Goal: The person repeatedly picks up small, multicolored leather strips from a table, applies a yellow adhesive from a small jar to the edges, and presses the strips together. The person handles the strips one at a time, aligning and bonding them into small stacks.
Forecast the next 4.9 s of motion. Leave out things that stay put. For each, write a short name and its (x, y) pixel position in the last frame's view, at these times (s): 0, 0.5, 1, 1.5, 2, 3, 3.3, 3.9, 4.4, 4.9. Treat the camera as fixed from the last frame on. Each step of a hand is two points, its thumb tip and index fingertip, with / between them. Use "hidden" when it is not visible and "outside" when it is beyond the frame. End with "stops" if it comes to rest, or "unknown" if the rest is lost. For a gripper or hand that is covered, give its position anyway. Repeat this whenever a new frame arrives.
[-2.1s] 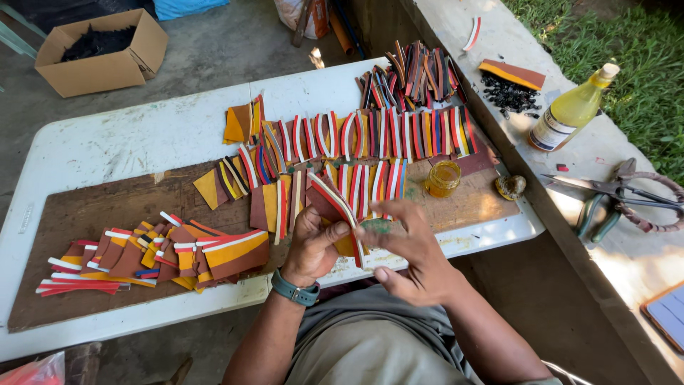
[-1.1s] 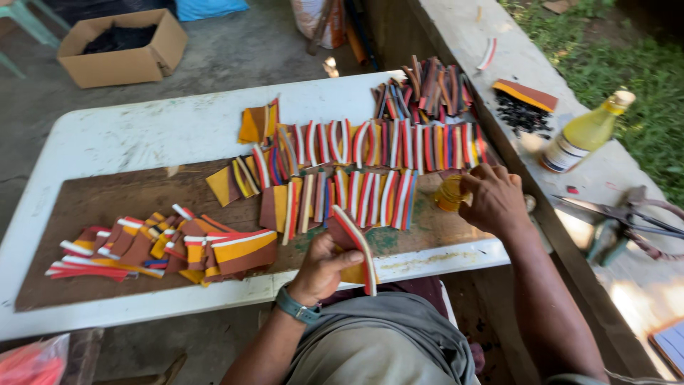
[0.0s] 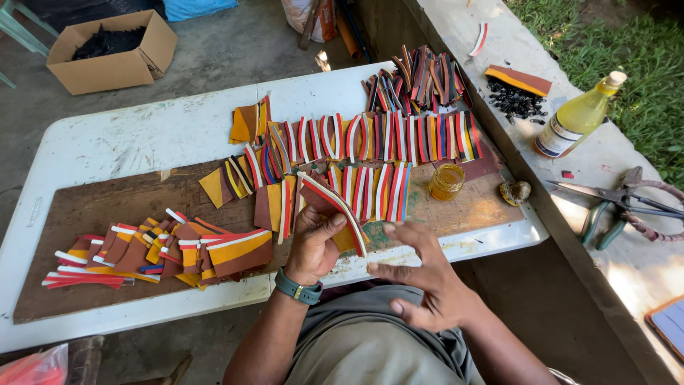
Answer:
brown leather stack with red and white edge: (332, 211) (332, 217) (338, 226) (344, 219) (352, 221) (340, 211) (350, 219) (345, 220) (335, 210) (328, 216)
left hand: (341, 217)/(339, 200) (343, 223)/(341, 208) (343, 232)/(342, 215) (348, 230)/(351, 217) (360, 228)/(361, 212) (349, 217)/(345, 202) (358, 229)/(358, 213) (355, 227)/(351, 207) (347, 219)/(341, 200) (336, 223)/(335, 209)
right hand: (392, 304)/(373, 263) (377, 297)/(368, 260) (464, 198)/(461, 168) (469, 208)/(458, 177) (406, 300)/(385, 256) (390, 304)/(383, 261) (381, 278)/(377, 236) (386, 284)/(377, 230) (386, 300)/(374, 255) (385, 324)/(369, 279)

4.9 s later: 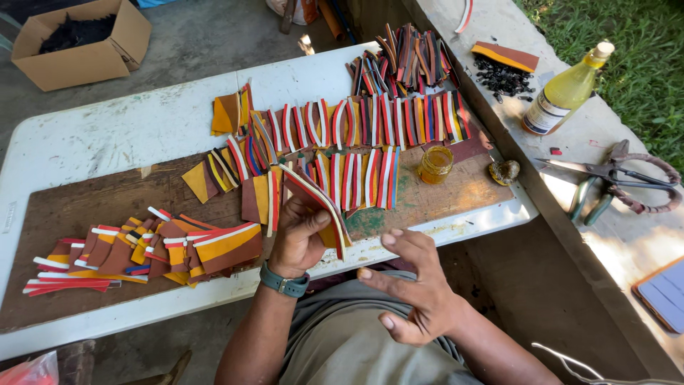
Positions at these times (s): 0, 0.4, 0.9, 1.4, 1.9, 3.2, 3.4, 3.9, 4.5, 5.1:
brown leather stack with red and white edge: (317, 207) (341, 240) (342, 250) (220, 186) (188, 168) (197, 178) stops
yellow and brown leather stack: (226, 113) (226, 113) (226, 113) (226, 113) (226, 113) (231, 107) (229, 107) (226, 111) (246, 121) (351, 221)
left hand: (326, 214)/(325, 200) (343, 249)/(349, 225) (341, 262)/(352, 226) (224, 194)/(224, 172) (189, 170)/(187, 160) (240, 120)/(226, 117) (246, 121)/(233, 118) (228, 120)/(221, 120) (221, 133)/(229, 129) (327, 220)/(325, 197)
right hand: (379, 314)/(361, 270) (376, 280)/(361, 239) (381, 256)/(369, 216) (420, 219)/(421, 185) (425, 210)/(427, 185) (427, 213)/(429, 192) (427, 215)/(429, 194) (420, 218)/(422, 198) (399, 212)/(416, 179) (367, 227)/(380, 178)

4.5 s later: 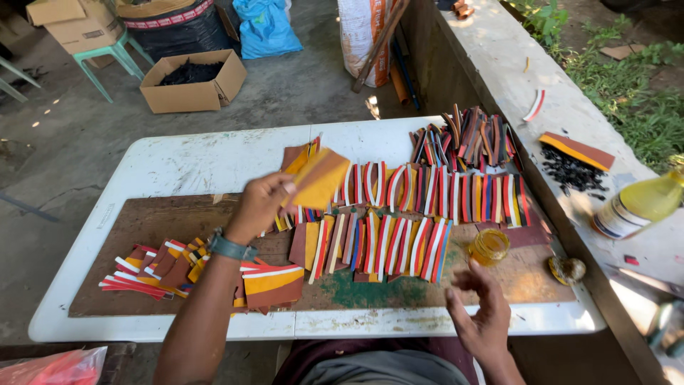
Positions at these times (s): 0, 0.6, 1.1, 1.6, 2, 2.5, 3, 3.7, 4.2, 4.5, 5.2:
yellow and brown leather stack: (317, 179) (402, 298) (399, 299) (391, 304) (392, 302) (394, 299) (393, 302) (391, 305) (385, 324) (382, 334) (385, 327)
left hand: (293, 185)/(300, 182) (379, 293)/(381, 268) (387, 279)/(391, 267) (384, 280)/(383, 269) (390, 278)/(386, 257) (389, 275)/(385, 258) (392, 282)/(387, 262) (397, 284)/(395, 275) (379, 287)/(384, 279) (380, 293)/(387, 278) (377, 287)/(380, 278)
right hand: (450, 292)/(473, 262) (416, 304)/(436, 257) (439, 317)/(466, 267) (492, 279)/(492, 250) (516, 286)/(514, 248) (515, 285)/(521, 254) (408, 301)/(435, 252) (406, 297)/(427, 258) (426, 342)/(413, 295) (414, 341)/(405, 291) (410, 345)/(398, 294)

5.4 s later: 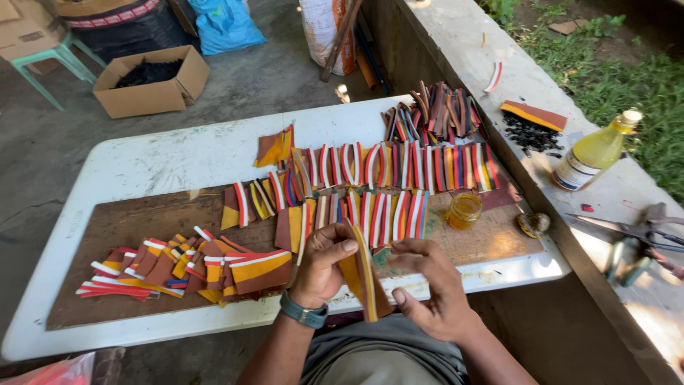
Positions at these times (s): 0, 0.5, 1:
yellow and brown leather stack: (363, 272) (372, 254) (361, 240)
left hand: (354, 243)/(355, 237) (358, 234)/(355, 229) (365, 246)/(367, 229)
right hand: (394, 293)/(394, 260) (387, 268)/(413, 224) (377, 268)/(402, 221)

